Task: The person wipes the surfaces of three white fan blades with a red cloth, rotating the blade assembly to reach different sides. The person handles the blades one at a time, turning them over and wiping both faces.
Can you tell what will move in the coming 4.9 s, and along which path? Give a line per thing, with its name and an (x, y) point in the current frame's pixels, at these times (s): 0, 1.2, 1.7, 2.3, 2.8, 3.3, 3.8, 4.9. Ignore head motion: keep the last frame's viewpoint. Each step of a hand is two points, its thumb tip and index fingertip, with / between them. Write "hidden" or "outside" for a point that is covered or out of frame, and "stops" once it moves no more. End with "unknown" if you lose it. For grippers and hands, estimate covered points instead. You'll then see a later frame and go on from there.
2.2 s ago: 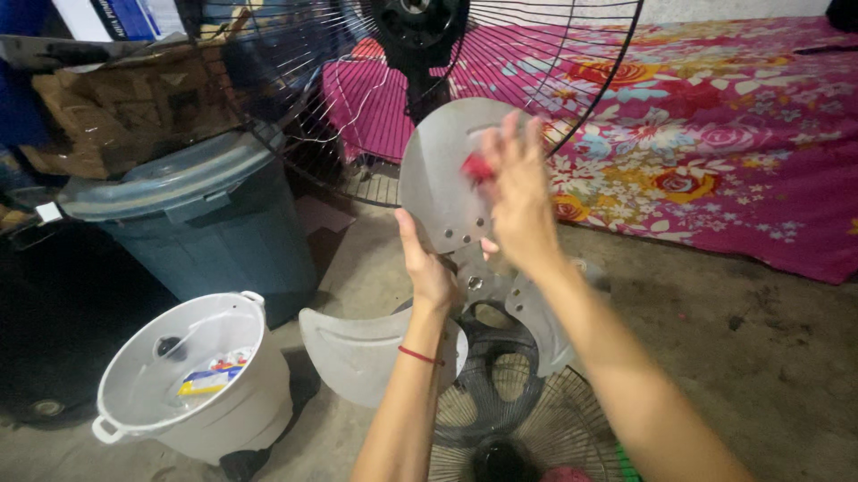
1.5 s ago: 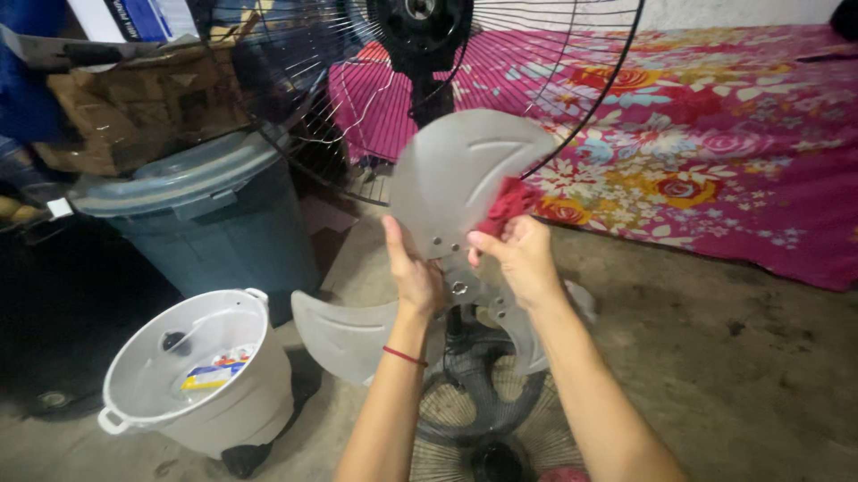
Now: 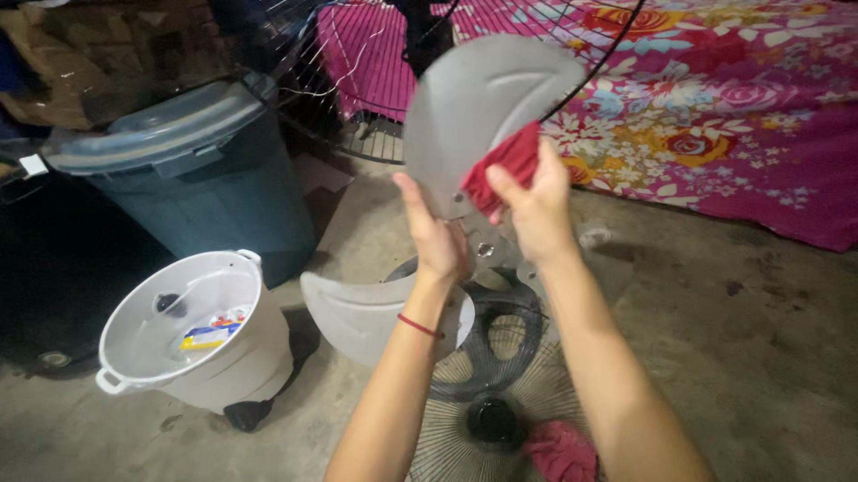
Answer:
white three-blade fan propeller: (483, 248) (481, 261) (493, 265) (443, 260) (434, 251) (403, 255) (399, 258) (385, 253)
red wiping cloth: (499, 170) (567, 140) (566, 158) (576, 187) (554, 178) (552, 185) (545, 202) (551, 210)
left hand: (397, 181)/(445, 149) (413, 175)/(472, 156) (427, 175)/(477, 154) (386, 163)/(446, 150) (376, 154)/(394, 167) (393, 147)/(373, 131) (391, 151)/(375, 134) (396, 147)/(386, 134)
right hand: (503, 155)/(510, 137) (590, 121)/(573, 155) (583, 132)/(592, 121) (585, 162)/(578, 160) (556, 143)/(552, 150) (546, 157)/(547, 159) (540, 177)/(544, 182) (533, 188)/(530, 181)

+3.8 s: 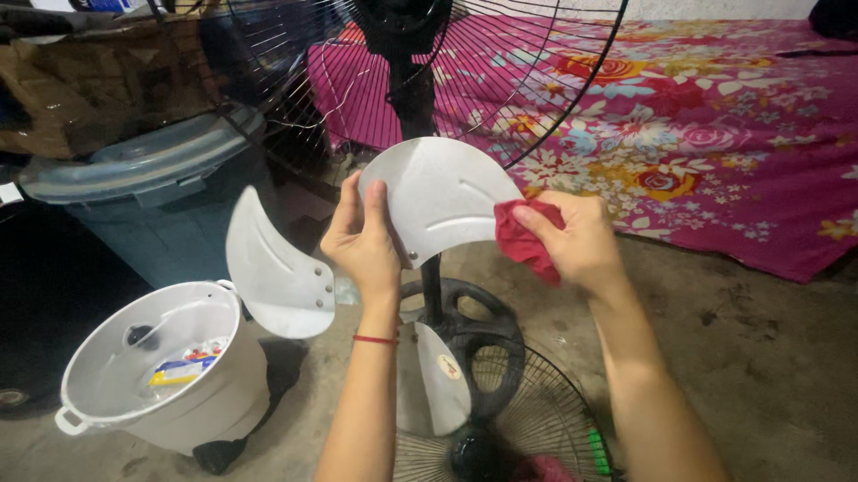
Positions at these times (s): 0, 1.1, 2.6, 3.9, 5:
white three-blade fan propeller: (383, 292) (370, 287) (360, 282) (368, 291) (371, 289)
red wiping cloth: (526, 237) (531, 245) (488, 195) (509, 247) (500, 192)
left hand: (378, 187)/(362, 171) (382, 185)/(372, 171) (428, 197)/(411, 192) (368, 181)/(353, 192) (363, 181)/(345, 175)
right hand: (520, 214)/(524, 218) (513, 224)/(511, 218) (473, 181)/(473, 183) (506, 227)/(508, 210) (498, 190)/(495, 165)

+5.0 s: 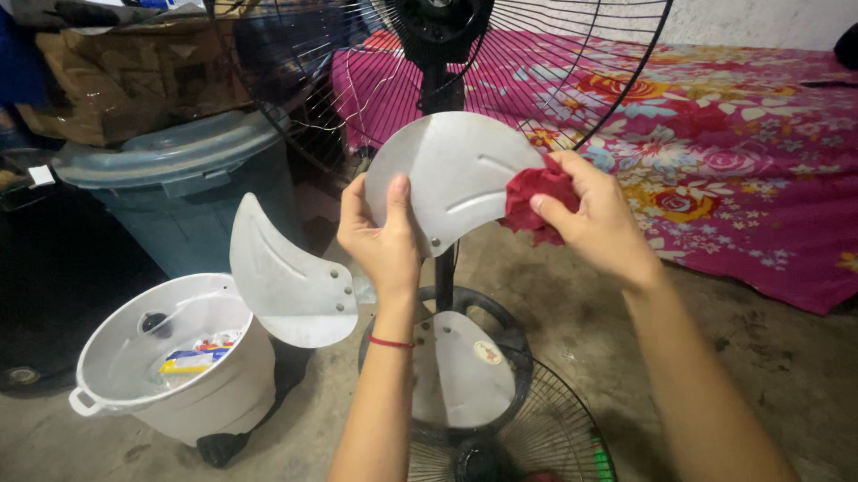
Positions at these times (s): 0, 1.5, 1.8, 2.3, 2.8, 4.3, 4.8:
red wiping cloth: (535, 201) (554, 203) (552, 193) (562, 211) (572, 191) (544, 178) (552, 166)
left hand: (401, 181)/(382, 174) (439, 189)/(417, 179) (442, 188)/(422, 178) (442, 189)/(423, 178) (441, 188)/(423, 176) (404, 180)/(389, 175) (421, 186)/(407, 178)
right hand: (534, 198)/(532, 174) (541, 196)/(553, 160) (533, 184)/(555, 156) (548, 198)/(550, 170) (538, 180)/(547, 144) (533, 195)/(523, 131) (521, 162)/(550, 113)

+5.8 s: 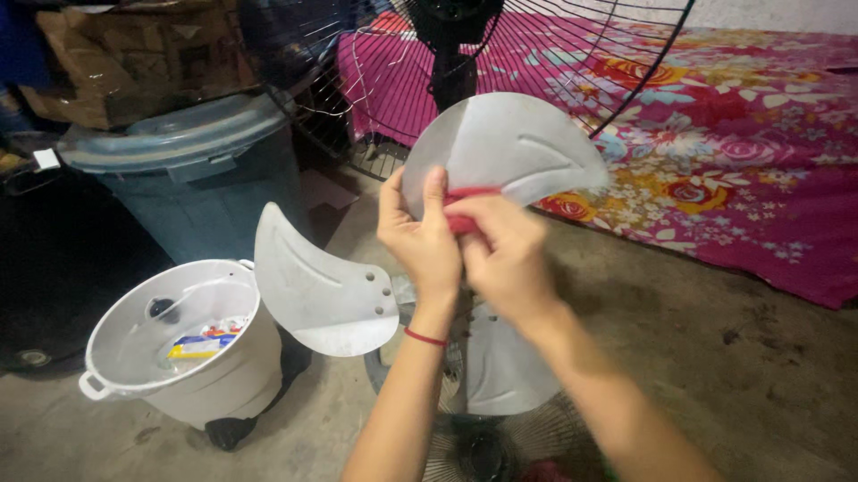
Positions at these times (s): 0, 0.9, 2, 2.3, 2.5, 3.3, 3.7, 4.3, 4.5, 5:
white three-blade fan propeller: (436, 289) (429, 286) (459, 269) (423, 244) (420, 239) (434, 256) (439, 262) (455, 258) (444, 256) (441, 247)
red wiping cloth: (466, 209) (589, 184) (607, 207) (625, 183) (507, 236) (507, 237) (502, 210) (557, 105) (590, 118) (536, 216)
left hand: (436, 171)/(424, 167) (427, 172)/(414, 167) (497, 264)/(456, 262) (457, 216)/(417, 238) (450, 204)/(416, 233) (445, 252)/(400, 256) (492, 275)/(469, 259) (513, 269)/(476, 182) (495, 259)/(450, 177) (489, 259)/(468, 218)
right hand: (483, 220)/(467, 202) (634, 172)/(626, 133) (683, 159)/(653, 153) (679, 174)/(676, 148) (499, 246)/(513, 212) (487, 209)/(530, 218) (476, 176)/(517, 180) (616, 51)/(605, 69) (632, 64)/(621, 108) (516, 201)/(516, 168)

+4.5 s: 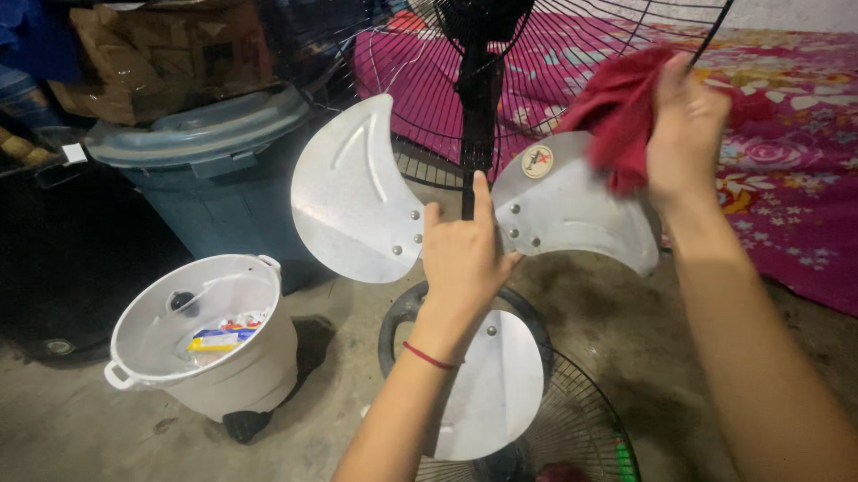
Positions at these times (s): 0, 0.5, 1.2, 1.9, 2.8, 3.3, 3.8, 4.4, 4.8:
white three-blade fan propeller: (466, 252) (464, 243) (447, 243) (449, 238) (446, 235) (449, 237) (464, 245) (495, 253) (483, 254)
red wiping cloth: (619, 114) (563, 212) (585, 225) (612, 214) (603, 211) (538, 225) (548, 218) (583, 106) (536, 193)
left hand: (518, 255)/(475, 172) (512, 256)/(491, 214) (492, 260)/(478, 224) (506, 247)/(480, 216) (501, 249)/(477, 212) (496, 235)/(481, 215) (506, 254)/(493, 230) (541, 258)/(521, 229) (541, 252)/(499, 209)
right hand: (665, 58)/(651, 103) (542, 197)/(542, 164) (534, 218)/(555, 173) (596, 188)/(575, 158) (566, 171)/(572, 149) (502, 196)/(554, 165) (507, 192)/(545, 190) (602, 41)/(604, 87) (528, 138)/(542, 130)

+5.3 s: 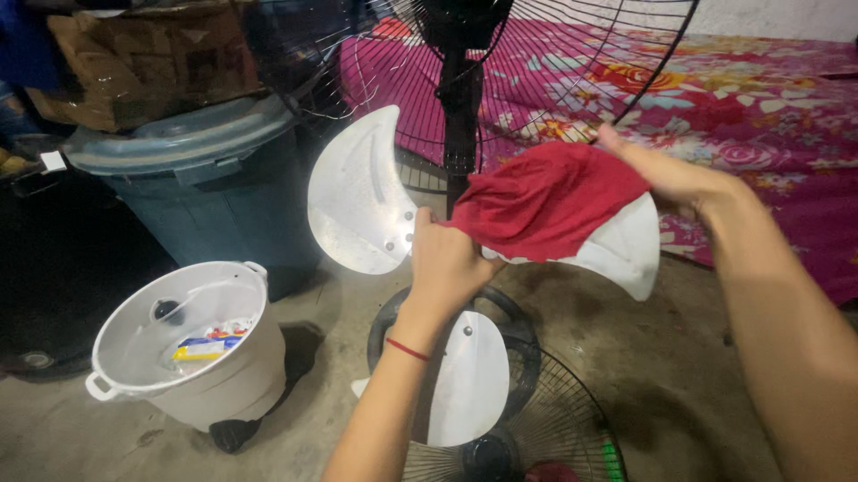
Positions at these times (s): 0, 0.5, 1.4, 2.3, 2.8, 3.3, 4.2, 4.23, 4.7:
white three-blade fan propeller: (449, 252) (442, 255) (460, 279) (460, 270) (447, 258) (470, 259) (475, 322) (475, 321) (488, 296)
red wiping cloth: (547, 201) (655, 146) (549, 230) (738, 187) (558, 227) (608, 112) (504, 110) (504, 110) (531, 97)
left hand: (516, 253)/(484, 239) (491, 270)/(474, 240) (509, 296)/(495, 256) (510, 290)/(489, 258) (503, 276)/(477, 242) (520, 268)/(495, 236) (372, 179)/(511, 176) (370, 183)/(507, 175) (402, 188)/(488, 171)
right hand: (612, 136)/(590, 166) (737, 46)/(693, 60) (588, 253)/(556, 216) (685, 152)/(749, 139) (543, 233)/(535, 164) (622, 60)/(614, 104) (480, 96)/(536, 132) (481, 95)/(536, 130) (529, 91)/(555, 40)

